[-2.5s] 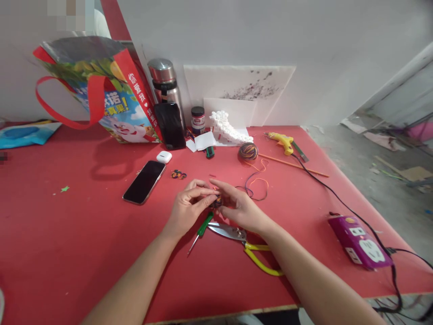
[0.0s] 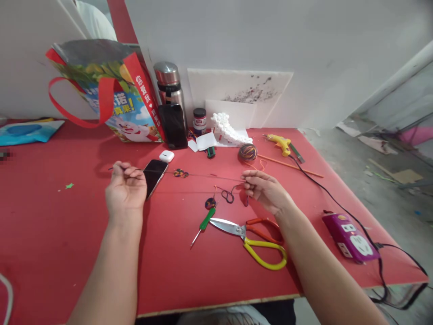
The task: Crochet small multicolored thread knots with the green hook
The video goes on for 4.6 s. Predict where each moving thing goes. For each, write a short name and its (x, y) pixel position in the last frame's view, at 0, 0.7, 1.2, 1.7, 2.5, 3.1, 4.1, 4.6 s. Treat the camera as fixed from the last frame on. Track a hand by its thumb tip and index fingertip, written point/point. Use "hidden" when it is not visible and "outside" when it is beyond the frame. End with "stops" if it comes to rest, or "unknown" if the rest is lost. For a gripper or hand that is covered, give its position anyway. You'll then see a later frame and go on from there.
small tangled bundle of multicolored thread: (248, 183) (196, 164) stops
left hand: (117, 155)/(116, 164) (199, 179)/(199, 178) (203, 181)/(204, 182) (214, 187)/(213, 194) (218, 190)/(215, 191) (222, 197)/(219, 199) (225, 201)/(218, 207) (223, 196)/(216, 199)
right hand: (245, 179)/(244, 175) (217, 175)/(211, 171) (218, 186)/(214, 190) (215, 192)/(212, 195) (234, 177)/(228, 170) (219, 195)/(217, 199) (223, 195)/(216, 201) (221, 191)/(219, 197)

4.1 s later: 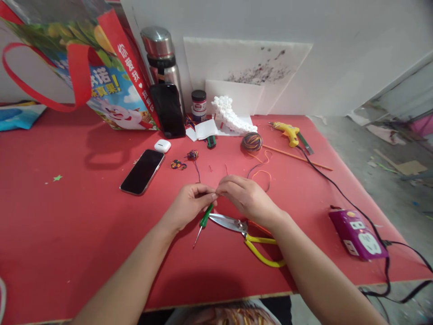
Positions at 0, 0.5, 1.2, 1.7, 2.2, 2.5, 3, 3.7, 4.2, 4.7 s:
left hand: (226, 198)/(218, 203) (223, 192)/(215, 195) (220, 185)/(214, 183) (221, 193)/(215, 193) (221, 190)/(214, 190) (223, 190)/(211, 196) (221, 188)/(214, 186) stops
right hand: (223, 191)/(216, 197) (222, 186)/(220, 192) (217, 188)/(215, 193) (220, 181)/(220, 187) (218, 185)/(215, 189) (217, 188)/(215, 192) (219, 186)/(219, 190) (219, 183)/(219, 189) (218, 189)/(220, 193) (219, 190)/(219, 194)

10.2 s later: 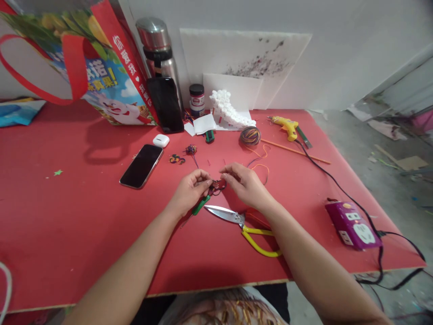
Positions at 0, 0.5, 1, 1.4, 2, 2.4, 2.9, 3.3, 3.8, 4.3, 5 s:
left hand: (216, 182)/(210, 183) (219, 183)/(211, 183) (219, 183)/(211, 185) (222, 184)/(217, 184) (221, 185)/(216, 184) (221, 185)/(215, 182) (223, 186)/(216, 184) stops
right hand: (224, 175)/(219, 175) (216, 183)/(215, 185) (221, 184)/(220, 184) (219, 186)/(217, 184) (222, 181)/(221, 185) (222, 178)/(221, 183) (223, 177)/(220, 181) (221, 181)/(218, 185) (223, 181)/(222, 185) (219, 183)/(216, 183) (223, 177)/(221, 183)

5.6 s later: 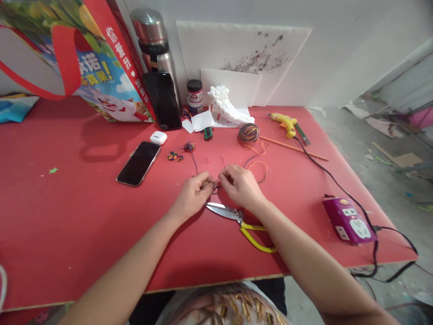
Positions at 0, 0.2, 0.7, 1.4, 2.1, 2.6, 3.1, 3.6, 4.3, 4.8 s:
scissors with yellow and orange handles: (240, 218) (240, 218) (240, 218) (240, 218) (240, 218) (240, 218) (240, 218) (239, 218) (278, 219) (240, 191)
left hand: (217, 186)/(212, 191) (218, 183)/(212, 186) (222, 179)/(214, 183) (223, 182)/(216, 187) (218, 181)/(214, 185) (215, 180)/(216, 183) (214, 181)/(218, 186) (219, 179)/(218, 185) (221, 178)/(221, 183) (220, 181)/(221, 188)
right hand: (220, 177)/(224, 183) (220, 175)/(223, 181) (218, 176)/(215, 176) (220, 178)/(219, 182) (223, 175)/(216, 173) (219, 173)/(217, 180) (220, 174)/(220, 182) (251, 227)/(233, 209) (273, 236)/(270, 220) (230, 211)/(240, 193)

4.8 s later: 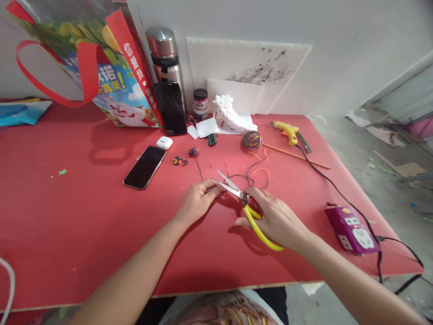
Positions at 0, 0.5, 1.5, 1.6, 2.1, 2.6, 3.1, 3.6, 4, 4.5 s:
scissors with yellow and orange handles: (244, 197) (243, 197) (261, 222) stops
green-handled crochet hook: hidden (208, 212) (208, 212) (208, 212) (208, 212) (208, 212) (208, 212) (208, 212) (206, 215) (201, 221)
left hand: (225, 186)/(225, 193) (222, 188)/(225, 194) (228, 186)/(226, 183) (226, 186)/(225, 182) (221, 182)/(217, 182) (222, 183)/(211, 192) (221, 183)/(210, 192) (216, 179)/(211, 190) (199, 175)/(204, 173) (216, 188)/(218, 186)
right hand: (234, 216)/(244, 199) (232, 212)/(242, 198) (266, 215)/(260, 212) (245, 195)/(240, 186) (212, 186)/(219, 192) (220, 190)/(220, 195) (219, 189)/(220, 194) (234, 183)/(225, 180) (213, 210)/(211, 215) (205, 213)/(204, 213)

